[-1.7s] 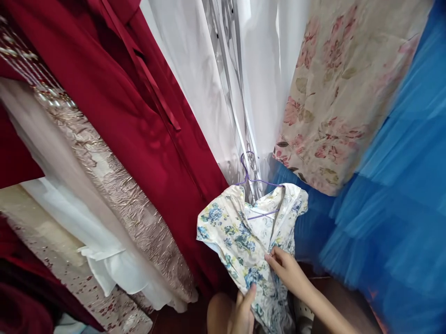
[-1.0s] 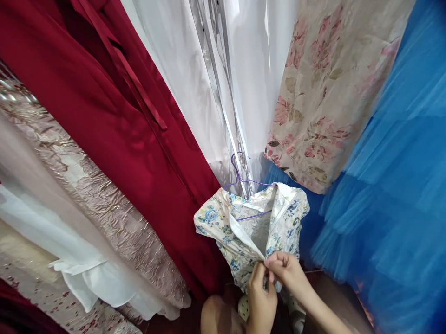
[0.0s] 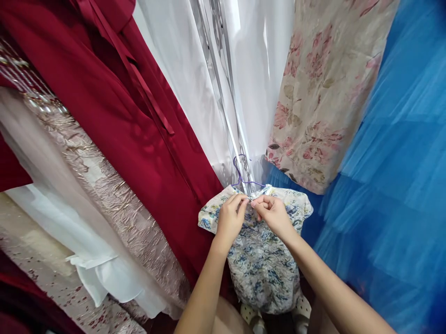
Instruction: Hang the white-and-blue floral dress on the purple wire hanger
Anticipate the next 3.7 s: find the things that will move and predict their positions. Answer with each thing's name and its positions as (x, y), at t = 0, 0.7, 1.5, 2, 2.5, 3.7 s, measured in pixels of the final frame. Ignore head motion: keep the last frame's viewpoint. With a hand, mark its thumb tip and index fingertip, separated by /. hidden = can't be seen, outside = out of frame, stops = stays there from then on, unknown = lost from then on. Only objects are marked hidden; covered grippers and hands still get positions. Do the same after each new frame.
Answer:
white-and-blue floral dress: (259, 249) (261, 221) (276, 283) (300, 272) (267, 253) (261, 240)
left hand: (247, 202)/(251, 198) (199, 210)/(201, 209) (277, 242)/(278, 247) (277, 287)/(273, 272) (238, 262)/(244, 256) (211, 197)/(210, 198)
right hand: (252, 202)/(253, 208) (259, 232)/(264, 238) (284, 279)/(276, 272) (301, 228)/(296, 233) (263, 188)/(261, 195) (290, 198)/(284, 201)

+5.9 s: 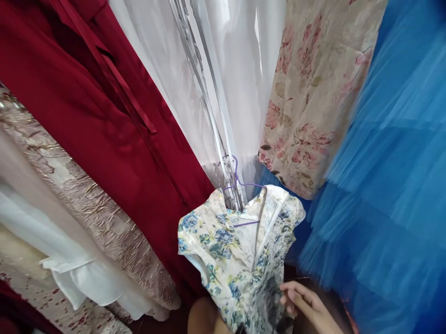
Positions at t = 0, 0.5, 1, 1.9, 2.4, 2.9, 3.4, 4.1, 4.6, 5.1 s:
white-and-blue floral dress: hidden (234, 249) (239, 249) (233, 255) (233, 255) (242, 250) (246, 249) stops
right hand: (288, 290)/(280, 291) (243, 276)/(245, 282) (247, 291)/(253, 306) (242, 267)/(244, 268) (245, 270)/(250, 278) (258, 292)/(265, 304) (253, 304)/(259, 317) (256, 272)/(258, 289) (250, 298)/(254, 303) (251, 298)/(257, 309)

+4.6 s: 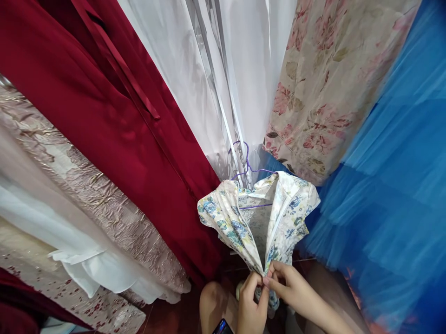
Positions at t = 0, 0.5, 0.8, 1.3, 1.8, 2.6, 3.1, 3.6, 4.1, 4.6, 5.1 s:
white-and-blue floral dress: (258, 236) (257, 235) (258, 233) (257, 231) (252, 233) (266, 235) (264, 213) (279, 239) (298, 254) (293, 286) (281, 272)
left hand: (265, 284)/(269, 290) (263, 286)/(269, 287) (267, 282)/(269, 289) (268, 279)/(271, 279) (275, 280)/(277, 287) (252, 195)/(255, 194) (198, 180)/(199, 182) (239, 218)/(240, 219) (294, 242)/(297, 249) (278, 296)/(279, 277) (219, 268)/(219, 271)
right hand: (265, 279)/(269, 284) (265, 279)/(272, 289) (266, 280)/(272, 294) (262, 263)/(269, 277) (258, 190)/(256, 200) (256, 199)/(259, 208) (268, 223)/(278, 235) (291, 244)/(300, 258) (290, 272)/(280, 249) (285, 256)/(279, 258) (298, 231)/(300, 233)

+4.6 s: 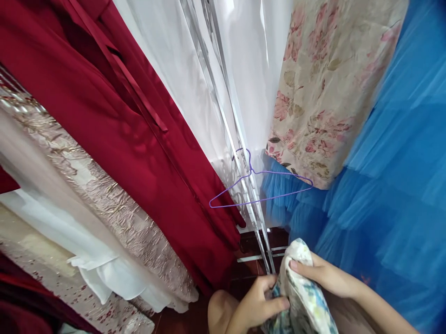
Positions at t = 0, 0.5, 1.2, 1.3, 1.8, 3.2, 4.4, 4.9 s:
white-and-blue floral dress: (301, 295) (288, 279) (260, 240) (258, 236) (272, 249) (275, 241) hidden hidden
purple wire hanger: (256, 184) (256, 184) (256, 184) (259, 185) (269, 190) (256, 181) hidden hidden
left hand: (286, 305)/(287, 285) (226, 275)/(226, 278) (214, 197)/(216, 197) (220, 190)/(226, 190) (229, 188)/(231, 194) (215, 205)/(216, 202) unknown
right hand: (291, 263)/(286, 266) (303, 237)/(306, 239) (287, 212)/(276, 194) (288, 215)/(274, 199) (306, 226)/(283, 205) (324, 195)/(308, 196) unknown

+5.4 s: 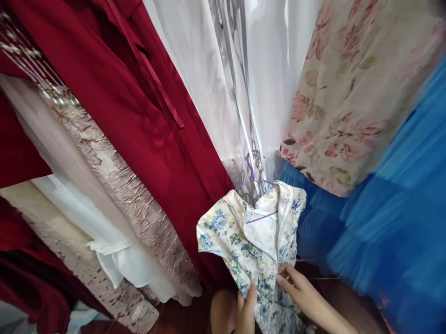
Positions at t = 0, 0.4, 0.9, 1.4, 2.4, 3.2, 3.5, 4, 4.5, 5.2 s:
white-and-blue floral dress: (254, 252) (257, 250) (259, 249) (263, 242) (267, 242) (288, 251) (308, 293) (330, 293) (279, 247) (275, 230)
left hand: (257, 279)/(256, 271) (261, 280)/(256, 266) (249, 282)/(233, 274) (285, 292)/(291, 282) (257, 200)/(260, 201) (243, 226)/(244, 231) (300, 252)/(307, 260) (299, 278)/(300, 282) (241, 234)/(240, 238) (225, 185)/(222, 175)
right hand: (277, 275)/(279, 278) (278, 283)/(280, 285) (282, 287)/(291, 301) (278, 260)/(287, 278) (264, 208)/(270, 217) (282, 264)/(293, 275) (298, 295)/(290, 268) (328, 244)/(330, 247) (278, 186)/(275, 186) (291, 195)/(281, 187)

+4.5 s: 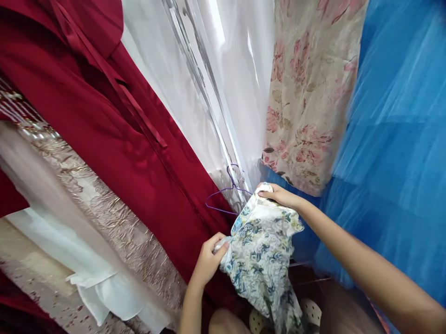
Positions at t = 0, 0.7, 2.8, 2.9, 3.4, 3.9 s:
white-and-blue floral dress: (263, 252) (261, 237) hidden hidden hidden (259, 262)
purple wire hanger: (234, 197) (234, 197) hidden hidden hidden (248, 201)
left hand: (228, 244)/(228, 249) (211, 197)/(209, 188) unknown
right hand: (258, 195)/(256, 194) (270, 201)/(262, 194) unknown

